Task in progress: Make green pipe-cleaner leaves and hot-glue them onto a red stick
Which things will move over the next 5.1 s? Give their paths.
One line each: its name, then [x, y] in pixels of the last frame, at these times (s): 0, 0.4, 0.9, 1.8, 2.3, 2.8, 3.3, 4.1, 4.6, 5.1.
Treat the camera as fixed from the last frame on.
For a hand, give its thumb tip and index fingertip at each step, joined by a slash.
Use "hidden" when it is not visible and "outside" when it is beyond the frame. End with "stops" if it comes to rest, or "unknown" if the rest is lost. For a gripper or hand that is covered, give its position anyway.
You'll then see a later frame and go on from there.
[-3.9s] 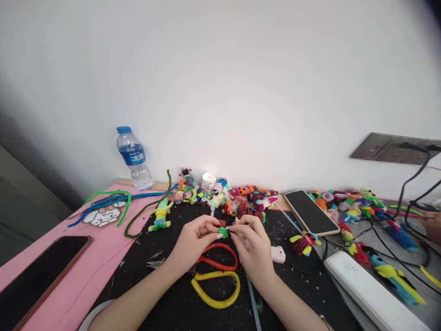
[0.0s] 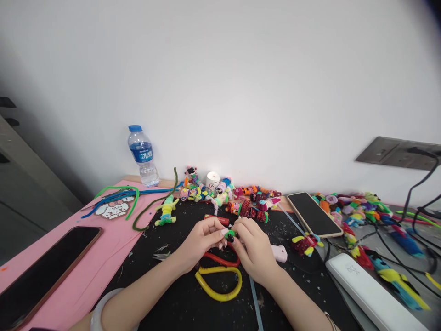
right hand: [234, 237]/[231, 238] [235, 235]/[233, 243] [237, 233]/[235, 242] [236, 235]/[234, 246] [237, 234]/[234, 244] [237, 234]/[234, 246] [236, 237]/[232, 241] [237, 233]/[235, 244] stops

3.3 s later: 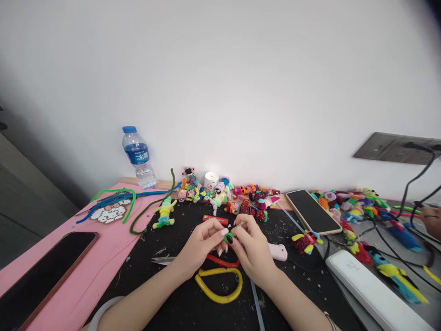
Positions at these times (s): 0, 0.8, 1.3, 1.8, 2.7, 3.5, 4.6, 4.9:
left hand: [228, 229]/[225, 238] [229, 231]/[228, 240] [230, 232]/[227, 240] [231, 231]/[227, 242] [229, 233]/[220, 251] stops
right hand: [235, 238]/[232, 242] [237, 234]/[234, 245] [234, 237]/[233, 245] [236, 238]/[235, 248] [234, 242]/[230, 247] [234, 243]/[231, 251] [236, 238]/[235, 248] [236, 238]/[236, 250]

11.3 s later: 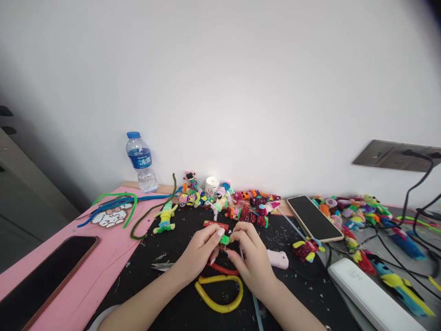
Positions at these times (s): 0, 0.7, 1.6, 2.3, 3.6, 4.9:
small bright green pipe-cleaner piece: [225, 239] [208, 215] [213, 219] [227, 236] [230, 237] [230, 243]
left hand: [224, 230]/[224, 244] [206, 213]/[208, 216] [215, 222]/[215, 215] [225, 237]/[223, 231] [225, 238]/[230, 237] [228, 243]/[232, 244]
right hand: [232, 248]/[230, 245] [248, 234]/[243, 239] [233, 240]/[232, 244] [234, 240]/[228, 236] [236, 238]/[232, 241] [235, 241]/[238, 257]

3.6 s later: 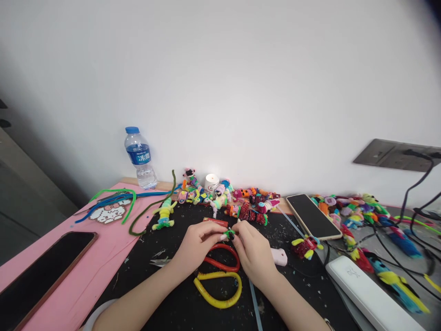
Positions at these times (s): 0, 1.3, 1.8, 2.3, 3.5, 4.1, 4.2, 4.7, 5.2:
small bright green pipe-cleaner piece: [229, 234] [230, 240] [231, 242] [229, 245] [227, 240] [207, 235] [204, 237] stops
left hand: [224, 235]/[229, 234] [228, 240]/[231, 241] [228, 236]/[226, 250] [228, 237]/[216, 253] [226, 233]/[221, 248] [207, 224]/[201, 233] [208, 226]/[202, 234] [184, 201]/[181, 202] [178, 199]/[181, 196]
right hand: [235, 235]/[232, 238] [234, 238]/[237, 253] [234, 242]/[237, 254] [230, 244]/[234, 258] [229, 242]/[235, 252] [268, 234]/[264, 236] [270, 241]/[260, 235] [274, 259]/[258, 242] [275, 264]/[259, 247]

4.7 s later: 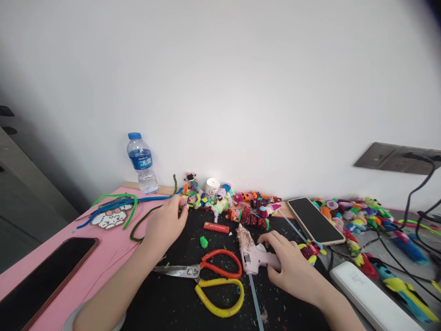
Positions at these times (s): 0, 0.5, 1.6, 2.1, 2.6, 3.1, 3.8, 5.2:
small bright green pipe-cleaner piece: [204, 242] [204, 242] [204, 242] hidden hidden hidden hidden [229, 244]
long dark green pipe cleaner: [149, 211] [146, 213] [225, 239] [259, 273] [262, 290] [265, 292] [267, 294] [279, 288]
left hand: [185, 206]/[182, 207] [179, 204]/[183, 201] [188, 205]/[193, 204] [224, 230]/[224, 243] [233, 241]/[229, 251] [234, 245]/[233, 258] [226, 244]/[219, 265] [234, 248]/[233, 238]
right hand: [277, 265]/[261, 247] [278, 271]/[261, 253] [260, 251]/[253, 236] [243, 266]/[240, 270] [238, 280]/[255, 285] [243, 268]/[247, 288] [245, 268]/[251, 288] [249, 262]/[244, 267]

